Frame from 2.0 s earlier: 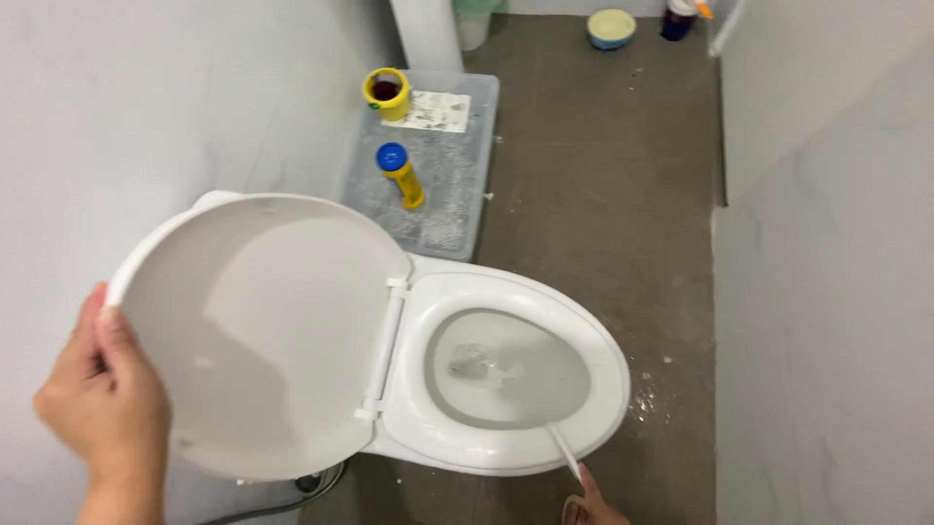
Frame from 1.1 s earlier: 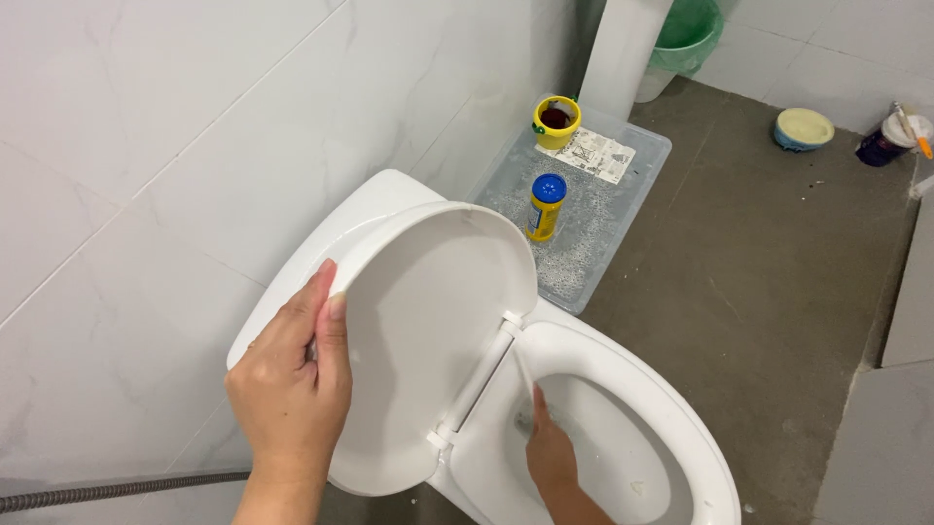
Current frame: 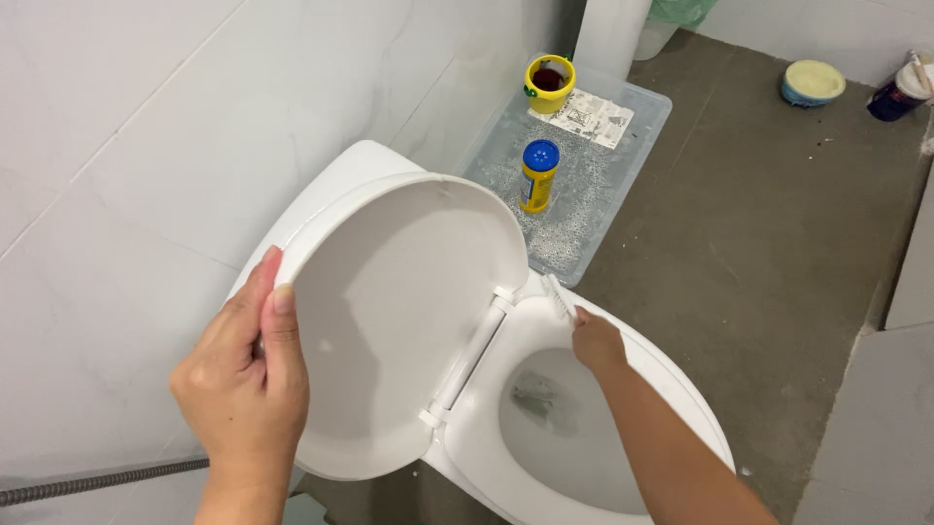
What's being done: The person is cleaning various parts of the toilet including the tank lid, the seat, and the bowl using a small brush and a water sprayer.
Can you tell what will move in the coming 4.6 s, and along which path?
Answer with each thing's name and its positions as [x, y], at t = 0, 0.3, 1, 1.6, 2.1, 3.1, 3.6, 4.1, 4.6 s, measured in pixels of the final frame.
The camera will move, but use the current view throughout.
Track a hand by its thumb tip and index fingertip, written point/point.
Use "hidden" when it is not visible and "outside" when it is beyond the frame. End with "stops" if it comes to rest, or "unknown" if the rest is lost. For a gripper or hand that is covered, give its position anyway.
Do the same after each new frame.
small white scrub brush: [562, 299] [558, 290] [549, 290] [543, 286] [554, 278] [532, 284] [582, 298] [581, 300] [664, 361]
left hand: [280, 286]/[274, 259] [282, 287]/[274, 259] [276, 292]/[267, 268] [271, 287]/[261, 261] [268, 289]/[256, 264] [256, 290]/[241, 268] [266, 287]/[252, 259] [269, 287]/[259, 263] [281, 284]/[268, 256]
right hand: [577, 321]/[574, 309] [586, 293]/[577, 289] [576, 283]/[570, 285] [559, 279]/[559, 280] [577, 272]/[577, 273] [539, 274]/[549, 271] [606, 304]/[610, 306] [617, 324]/[607, 313] [688, 389]/[685, 378]

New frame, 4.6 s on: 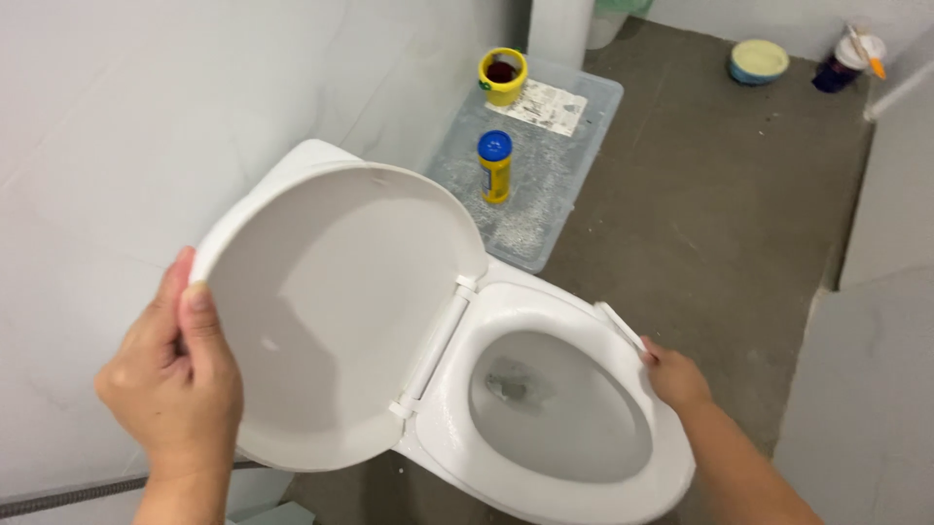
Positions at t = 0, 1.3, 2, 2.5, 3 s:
small white scrub brush: [623, 328] [633, 378] [652, 374] [661, 449] [624, 482]
white toilet lid: [343, 314] [321, 305] [321, 307] [319, 303] [316, 298]
left hand: [195, 277]/[183, 252] [187, 280]/[178, 253] [183, 282]/[177, 253] [176, 273]/[182, 251] [178, 276]/[190, 261]
right hand: [646, 353]/[644, 342] [626, 430]/[642, 390] [673, 437]/[670, 388] [714, 507]/[694, 462] outside/[645, 492]

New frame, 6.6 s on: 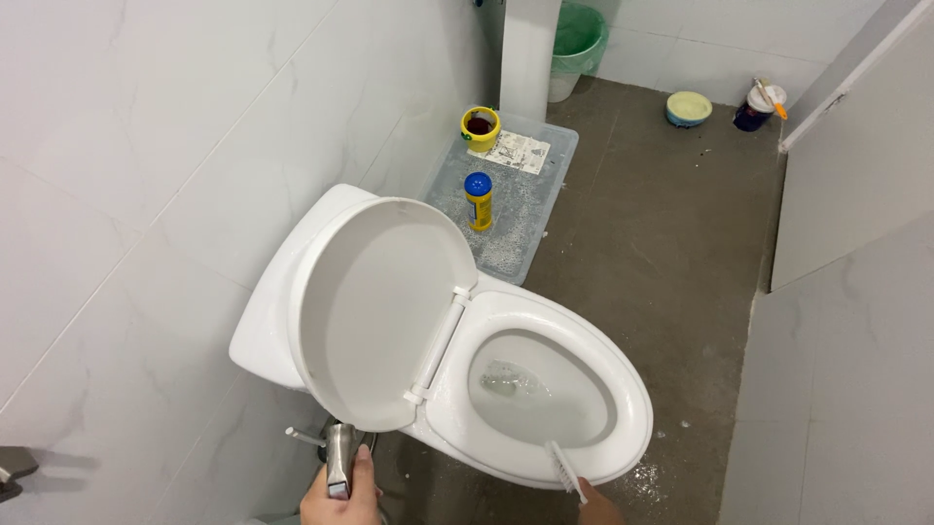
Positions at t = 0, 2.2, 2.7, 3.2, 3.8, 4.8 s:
metal bidet sprayer: [340, 459] [323, 404] [327, 406] [328, 409] [332, 414] [376, 458]
left hand: [365, 454]/[366, 457] [347, 395]/[354, 422] [351, 399]/[358, 426] [350, 403]/[358, 431] [354, 408]/[363, 435] [396, 455]/[402, 480]

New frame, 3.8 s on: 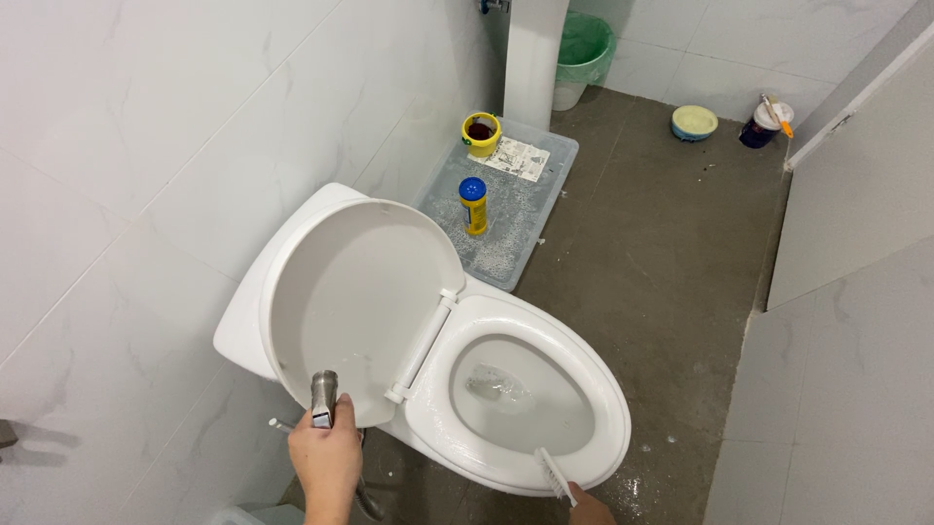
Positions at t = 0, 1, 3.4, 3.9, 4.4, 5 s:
small white scrub brush: [556, 474] hidden hidden [489, 445] [581, 468] [616, 467]
metal bidet sprayer: [323, 401] [364, 448] outside [0, 450] hidden hidden
left hand: [344, 397]/[351, 424] [384, 447]/[388, 472] outside [23, 408]/[28, 411] unknown

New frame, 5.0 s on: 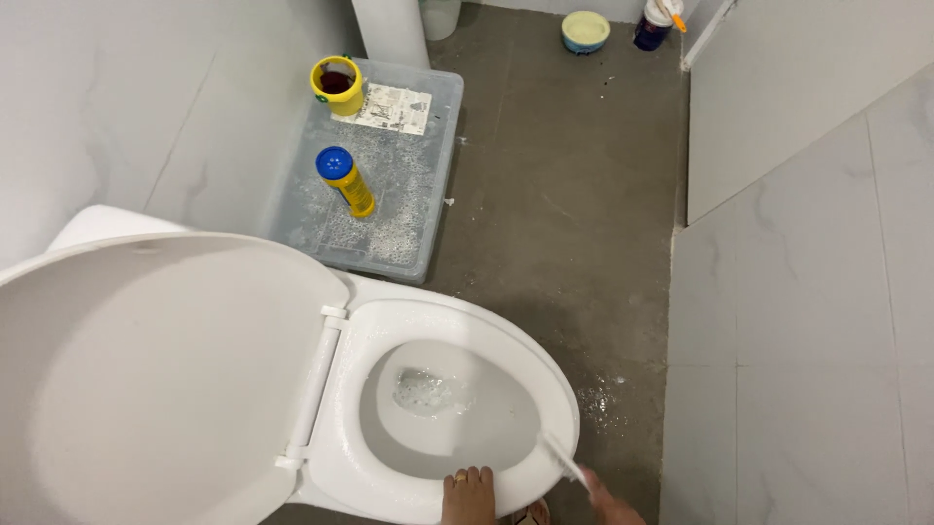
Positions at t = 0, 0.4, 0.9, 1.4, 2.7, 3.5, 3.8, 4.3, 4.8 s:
small white scrub brush: [565, 461] [547, 366] [329, 405] [110, 406] [94, 379] [68, 426] [110, 365] [74, 447] [30, 445]
white toilet seat ring: [445, 410] [383, 435] [62, 503] [23, 481] [44, 473] [49, 474] [66, 463] [65, 460] [74, 464]
left hand: [490, 497]/[480, 472] [395, 516]/[383, 492] outside outside outside outside outside outside outside
right hand: [597, 467]/[596, 438] [554, 419]/[559, 392] [352, 475]/[347, 437] [131, 468]/[145, 410] [66, 476]/[119, 401] [60, 519]/[103, 441] [74, 454]/[125, 389] outside/[102, 465] outside/[61, 443]

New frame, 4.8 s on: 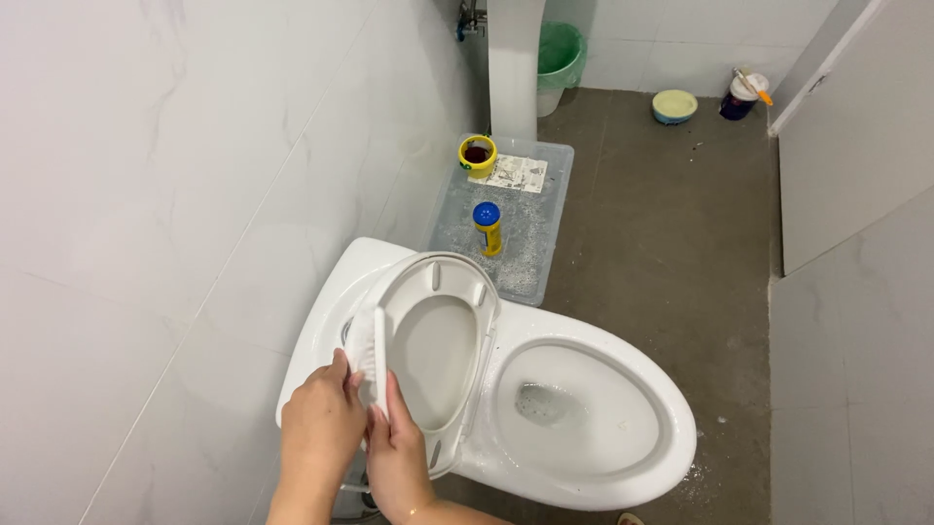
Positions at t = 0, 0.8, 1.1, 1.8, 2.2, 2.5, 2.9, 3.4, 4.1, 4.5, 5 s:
small white scrub brush: [375, 357] [392, 422] [412, 323] [433, 306] [453, 278] [445, 296] [442, 280] [452, 316] [472, 317] [470, 318] [510, 319]
left hand: [354, 376]/[337, 356] [369, 347]/[348, 345] [367, 353]/[347, 308] [366, 353]/[356, 305] [361, 360]/[352, 307] [359, 360]/[352, 309] [360, 361]/[352, 311] [358, 358]/[349, 306] [356, 361]/[347, 308] [354, 366]/[345, 316] [361, 360]/[351, 310]
right hand: [375, 403]/[384, 361] [391, 457]/[399, 418] [402, 372]/[418, 341] [426, 352]/[437, 323] [447, 322]/[458, 297] [439, 338]/[451, 313] [437, 324]/[449, 297] [447, 343]/[458, 319] [467, 350]/[471, 324] [468, 351]/[474, 326] [505, 353]/[510, 335]

